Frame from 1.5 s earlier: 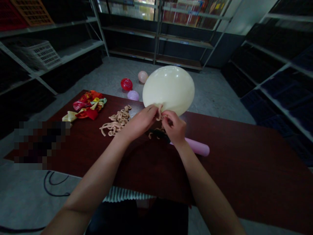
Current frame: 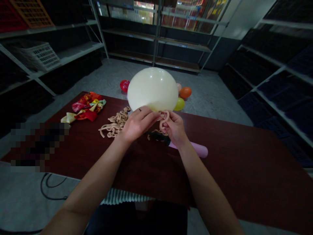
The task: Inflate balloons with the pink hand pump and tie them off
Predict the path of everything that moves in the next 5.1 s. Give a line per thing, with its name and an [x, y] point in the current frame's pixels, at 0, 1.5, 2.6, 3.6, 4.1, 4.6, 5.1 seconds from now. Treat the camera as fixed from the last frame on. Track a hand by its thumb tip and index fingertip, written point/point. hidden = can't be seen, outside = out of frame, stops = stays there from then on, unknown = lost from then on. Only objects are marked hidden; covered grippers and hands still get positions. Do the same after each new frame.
cream balloon: [153, 91] [168, 92] [170, 93] [173, 89] [173, 87] [171, 90] [166, 91]
tan string tie: [164, 121] [157, 115] [156, 114] [156, 116] [152, 117] [157, 115] [151, 115]
left hand: [158, 119]/[159, 116] [158, 107]/[156, 109] [156, 105]/[152, 109] [152, 102]/[152, 109] [141, 96]/[144, 104] [153, 103]/[155, 108] [136, 94]/[142, 104]
right hand: [162, 114]/[160, 116] [157, 117]/[159, 114] [159, 114]/[157, 117] [159, 117]/[157, 119] [156, 118]/[154, 122] [162, 114]/[159, 118] [154, 118]/[152, 122]

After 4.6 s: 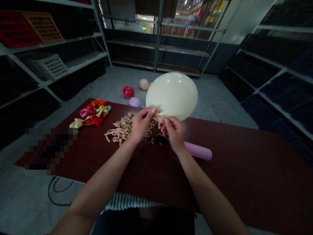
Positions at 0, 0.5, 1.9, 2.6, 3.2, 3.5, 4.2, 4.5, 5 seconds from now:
cream balloon: [172, 97] [168, 98] [165, 80] [158, 98] stops
tan string tie: [160, 120] [154, 120] hidden hidden hidden hidden hidden hidden hidden
pink hand pump: [191, 149] [191, 149] [191, 149] [191, 149] [171, 144] [133, 153] [132, 157] [152, 151] [154, 151]
red balloon: [96, 121] [96, 121] [96, 121] [96, 121] [96, 121] [100, 119] [92, 114] [121, 107] [119, 115]
left hand: [156, 109]/[158, 113] [140, 101]/[145, 109] [167, 86]/[168, 80] [126, 121]/[129, 116] [102, 129]/[106, 122] [100, 125]/[99, 114] [87, 109]/[94, 116] [124, 111]/[125, 109] [125, 111]/[128, 105]
right hand: [165, 119]/[162, 123] [157, 123]/[155, 127] [174, 118]/[171, 119] [178, 124]/[175, 123] [169, 145]/[172, 134] [133, 138]/[134, 137] [132, 140]/[131, 144] [156, 133]/[147, 137] [157, 135]/[145, 138]

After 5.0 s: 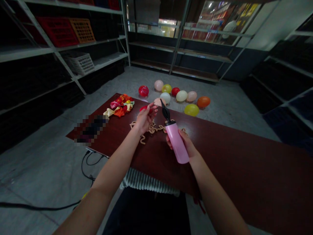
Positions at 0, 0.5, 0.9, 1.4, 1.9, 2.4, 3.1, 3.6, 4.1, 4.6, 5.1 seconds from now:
pink hand pump: [177, 142] [174, 145] [173, 146] [174, 145] [174, 144] [172, 145] [173, 145] [171, 147] [167, 140] [171, 136] [183, 129]
red balloon: [144, 109] [141, 107] [141, 107] [150, 107] [151, 107] [149, 108] [150, 108] [148, 111] [136, 109] [119, 94] [123, 80]
left hand: [150, 107]/[152, 101] [145, 104]/[150, 98] [146, 102]/[151, 99] [152, 105]/[156, 108] [154, 106]/[158, 106] [154, 106]/[157, 109] [156, 108]/[159, 110] [153, 106]/[154, 111] [146, 96]/[144, 112] [129, 89]/[134, 102] [133, 77]/[138, 93]
right hand: [178, 129]/[166, 132] [172, 133]/[162, 139] [171, 133]/[161, 139] [172, 132]/[162, 137] [172, 131]/[161, 136] [170, 132]/[160, 137] [171, 130]/[161, 137] [166, 132]/[158, 140] [160, 144]/[160, 131] [168, 139]/[169, 126] [178, 133]/[180, 122]

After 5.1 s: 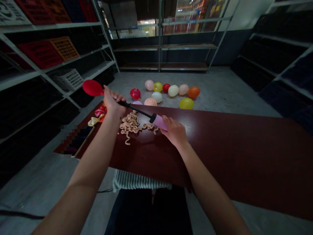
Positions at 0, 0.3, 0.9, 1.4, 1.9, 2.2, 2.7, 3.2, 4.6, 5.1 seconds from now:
pink hand pump: [161, 123] [167, 123] [155, 130] [160, 128] [165, 126] [157, 126] [154, 127] [168, 121] [157, 128] [157, 127]
red balloon: [92, 88] [100, 95] [88, 110] [97, 102] [125, 109] [110, 105] [85, 104] [131, 87] [113, 106] [124, 106]
left hand: [102, 83]/[111, 97] [108, 89]/[119, 100] [93, 100]/[103, 105] [105, 95]/[117, 104] [135, 104]/[142, 111] [118, 99]/[128, 108] [95, 98]/[105, 104] [141, 85]/[150, 97] [118, 100]/[122, 111] [130, 101]/[135, 113]
right hand: [163, 128]/[162, 117] [167, 129]/[167, 117] [157, 134]/[156, 123] [160, 132]/[161, 122] [164, 131]/[165, 120] [158, 131]/[158, 119] [157, 131]/[157, 121] [166, 125]/[171, 115] [160, 132]/[161, 122] [158, 131]/[160, 121]

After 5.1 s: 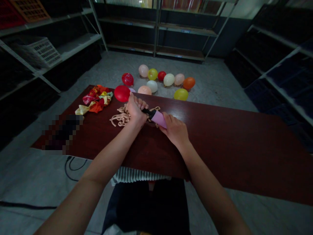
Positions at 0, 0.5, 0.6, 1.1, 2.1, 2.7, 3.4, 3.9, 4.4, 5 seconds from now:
pink hand pump: [160, 120] [159, 119] [160, 119] [163, 120] [157, 119] [167, 119] [160, 119] [165, 118] [172, 119] [177, 113]
red balloon: [122, 94] [94, 93] [88, 95] [103, 95] [96, 87] [92, 91] [113, 93] [81, 96] [91, 91] [135, 78]
left hand: [130, 88]/[135, 103] [98, 83]/[113, 97] [93, 85]/[108, 96] [112, 89]/[124, 102] [110, 85]/[119, 90] [106, 88]/[116, 98] [125, 90]/[135, 102] [95, 87]/[106, 96] [107, 86]/[119, 97] [151, 75]/[158, 90]
right hand: [160, 124]/[162, 113] [159, 124]/[162, 112] [161, 124]/[163, 112] [165, 123]/[165, 113] [157, 124]/[161, 112] [168, 123]/[169, 113] [159, 124]/[162, 112] [167, 121]/[168, 111] [169, 122]/[175, 116] [173, 117]/[180, 111]

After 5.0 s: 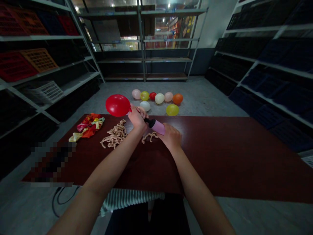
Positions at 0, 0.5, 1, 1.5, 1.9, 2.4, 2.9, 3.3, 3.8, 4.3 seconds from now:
pink hand pump: [159, 128] [155, 127] [158, 124] [160, 122] [152, 126] [155, 126] [161, 123] [152, 126] [148, 127] [159, 123]
red balloon: [118, 105] [85, 83] [113, 44] [135, 74] [96, 70] [90, 30] [140, 74] [108, 85] [64, 52] [123, 32]
left hand: [130, 102]/[138, 111] [102, 82]/[109, 90] [132, 54]/[135, 69] [149, 80]/[152, 92] [115, 72]/[121, 83] [115, 43]/[121, 62] [152, 76]/[153, 91] [124, 82]/[130, 95] [92, 56]/[101, 71] [146, 50]/[147, 70]
right hand: [158, 131]/[163, 126] [156, 131]/[159, 126] [155, 131]/[160, 128] [156, 129]/[161, 127] [152, 133]/[157, 127] [153, 133]/[158, 127] [157, 130]/[161, 127] [152, 134]/[156, 128] [150, 135]/[154, 127] [155, 130]/[159, 127]

